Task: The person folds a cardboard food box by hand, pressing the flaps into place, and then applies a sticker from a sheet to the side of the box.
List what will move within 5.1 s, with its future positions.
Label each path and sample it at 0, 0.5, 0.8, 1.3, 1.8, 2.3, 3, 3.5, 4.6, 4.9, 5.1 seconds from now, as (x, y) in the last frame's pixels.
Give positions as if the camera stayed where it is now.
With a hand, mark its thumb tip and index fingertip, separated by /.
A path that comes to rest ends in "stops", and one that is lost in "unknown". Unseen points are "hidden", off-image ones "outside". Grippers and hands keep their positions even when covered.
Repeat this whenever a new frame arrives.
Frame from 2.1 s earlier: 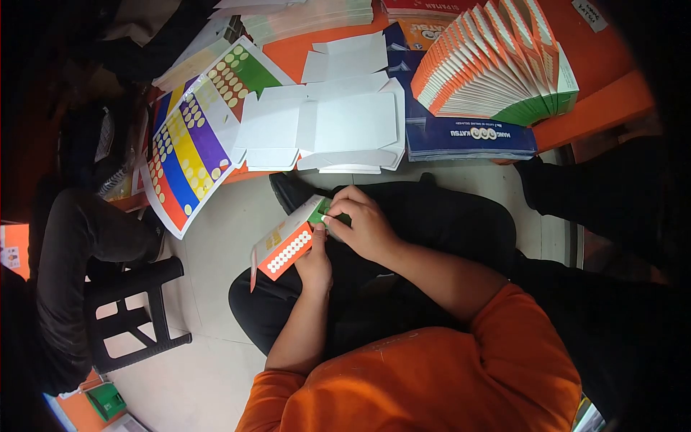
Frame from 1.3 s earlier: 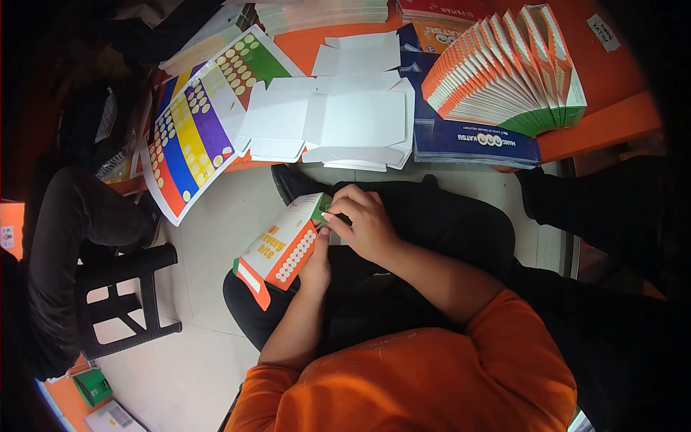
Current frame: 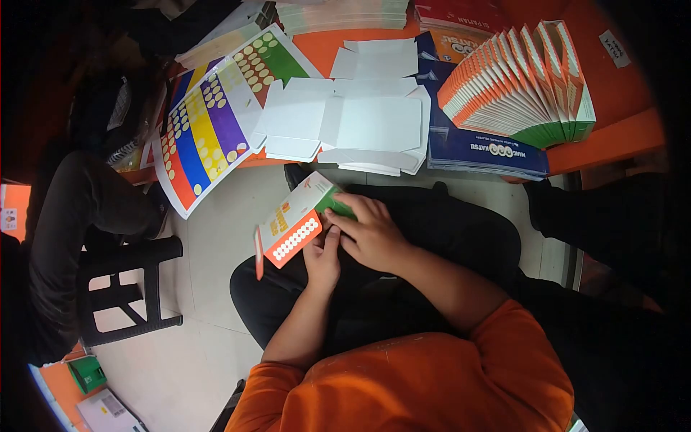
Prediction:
orange, green and white cardboard food box: (297, 221) (332, 200) (343, 201) (331, 194) (324, 209) (369, 234) (382, 214) (340, 196) (325, 192) (319, 192) (318, 196)
left hand: (334, 228)/(327, 209) (371, 246)/(363, 217) (377, 253)/(372, 228) (303, 230)/(307, 212) (342, 237)/(314, 220) (364, 232)/(347, 222) (380, 225)/(375, 207) (352, 210)/(352, 198) (351, 205)/(349, 197) stops
right hand: (344, 233)/(337, 212) (328, 248)/(314, 227) (335, 250)/(319, 221) (349, 220)/(336, 205) (387, 241)/(386, 235) (417, 230)/(409, 229) (413, 227)/(425, 222) (367, 208)/(380, 199) (360, 203)/(369, 198) stops

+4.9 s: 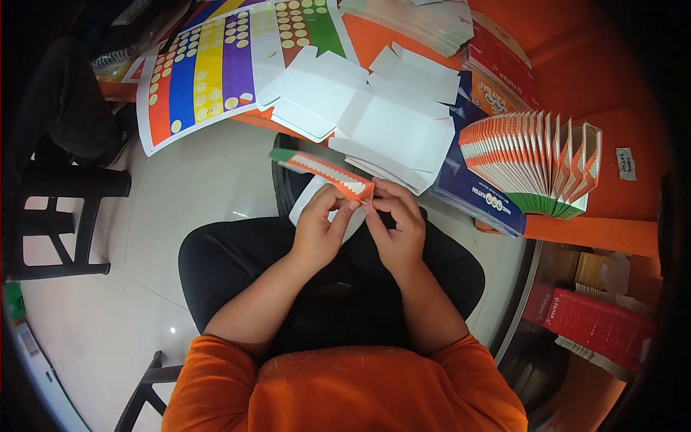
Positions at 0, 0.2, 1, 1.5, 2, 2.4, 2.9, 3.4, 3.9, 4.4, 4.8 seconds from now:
orange, green and white cardboard food box: (329, 179) (328, 184) (322, 206) (322, 222) (307, 178) (332, 196) (309, 183) (309, 187) (306, 209) (411, 126) (360, 131)
left hand: (353, 202)/(354, 190) (356, 205)/(358, 193) (357, 221)/(367, 208) (367, 248)/(373, 224) (346, 222)/(347, 205) (369, 254)/(381, 238) (370, 233)/(362, 189) (344, 219)/(341, 222) (357, 247)/(349, 241) (370, 183)/(366, 191) (374, 187)/(372, 197)
right hand: (367, 209)/(374, 204) (370, 208)/(377, 205) (373, 222)/(381, 220) (372, 253)/(382, 244) (355, 249)/(352, 225) (394, 199)/(400, 171) (369, 211)/(363, 207) (356, 202)/(361, 208) (378, 219)/(374, 214) (406, 196)/(401, 195) (404, 211)/(410, 214)

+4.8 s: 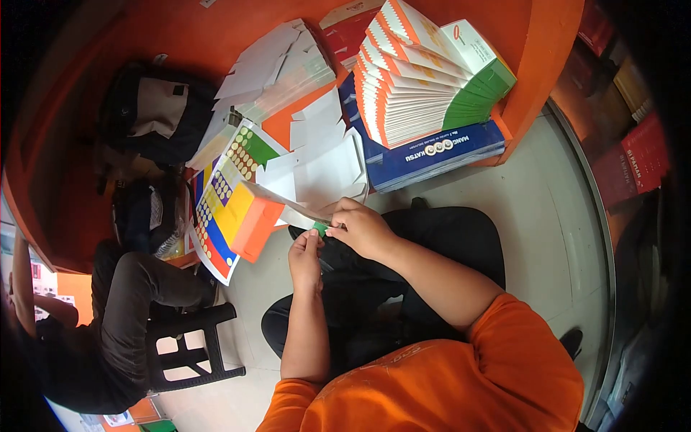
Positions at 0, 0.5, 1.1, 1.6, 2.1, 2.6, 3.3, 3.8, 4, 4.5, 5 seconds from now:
orange, green and white cardboard food box: (268, 216) (264, 243) (251, 252) (256, 252) (253, 235) (277, 309) outside outside outside (206, 431) (288, 329)
left hand: (314, 230)/(321, 235) (309, 233)/(315, 236) (309, 243)/(308, 233) (313, 238)/(307, 226) (295, 245)/(293, 229) (285, 318)/(303, 315) outside/(262, 406) (257, 428)/(260, 390) (231, 413)/(238, 401) (220, 410)/(221, 365) (258, 322)/(272, 295)
right hand: (330, 233)/(340, 230) (323, 233)/(333, 231) (323, 238)/(331, 235) (322, 242)/(324, 235) (314, 263)/(304, 242) (326, 266)/(310, 254) outside outside outside outside/(241, 408) (324, 317)/(314, 305)

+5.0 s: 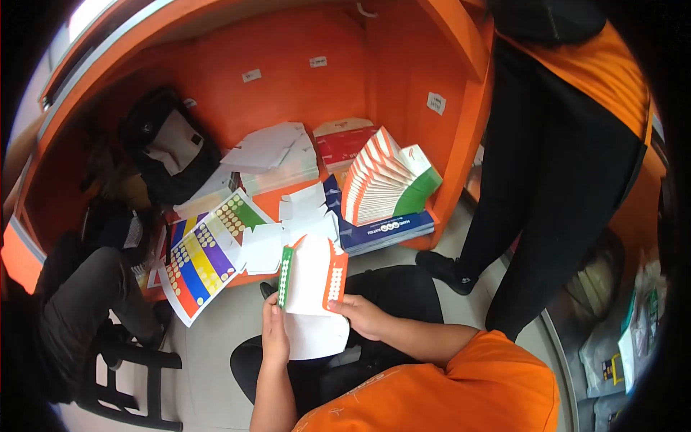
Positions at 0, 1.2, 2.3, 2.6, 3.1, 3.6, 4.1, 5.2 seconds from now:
orange, green and white cardboard food box: (313, 294) (398, 177) (417, 170) stops
orange, green and white cardboard food box: (283, 238) (283, 238) (281, 246) (277, 206) (269, 285) (250, 276) (252, 276) (266, 334)
left hand: (274, 305)/(281, 294) (309, 308)/(304, 302) (311, 312)/(306, 306) (256, 300)/(233, 293) (238, 291)/(236, 278) (247, 311)/(242, 292) (237, 317)/(235, 297) unknown
right hand: (327, 303)/(315, 302) (384, 199)/(385, 185) (309, 231)/(306, 231) (305, 189)/(305, 188) (283, 282)/(266, 250) (302, 312)/(294, 292) (314, 301)/(311, 285) (311, 296)/(313, 292)

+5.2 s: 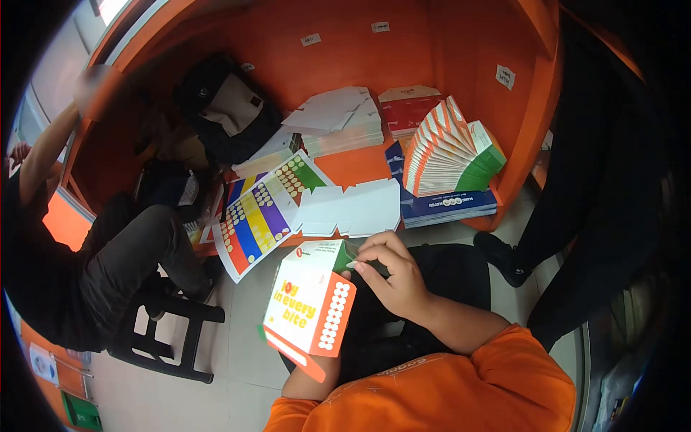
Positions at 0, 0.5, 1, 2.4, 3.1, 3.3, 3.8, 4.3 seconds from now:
orange, green and white cardboard food box: (309, 300) (302, 285) (299, 290) (315, 313) (322, 295) (318, 285) (317, 254) (364, 235)
right hand: (360, 266)/(364, 262) (358, 274)/(364, 264) (354, 278)/(362, 271) (360, 288)/(360, 279) (358, 273)/(360, 267) (357, 271)/(356, 264) (347, 298)/(338, 277) (377, 258)/(371, 247)

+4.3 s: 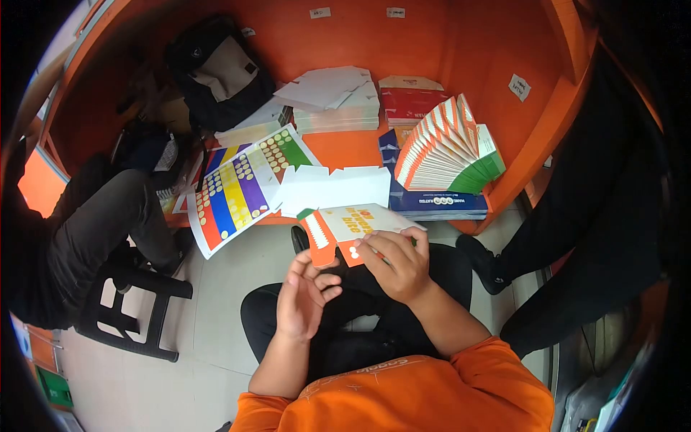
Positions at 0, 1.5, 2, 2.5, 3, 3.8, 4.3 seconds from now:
orange, green and white cardboard food box: (356, 229) (329, 238) (326, 270) (331, 264) (332, 261) (330, 268) (315, 284)
left hand: (303, 281)/(322, 249) (341, 270)/(337, 269) (346, 277)/(337, 277) (345, 274)/(342, 263) (340, 271)/(342, 256) (341, 277)/(340, 270) (337, 290)/(330, 273)
right hand: (369, 256)/(364, 245) (356, 276)/(363, 270) (355, 274)/(363, 269) (355, 272)/(363, 263) (356, 270)/(364, 261) (358, 274)/(365, 270) (358, 292)/(364, 283)

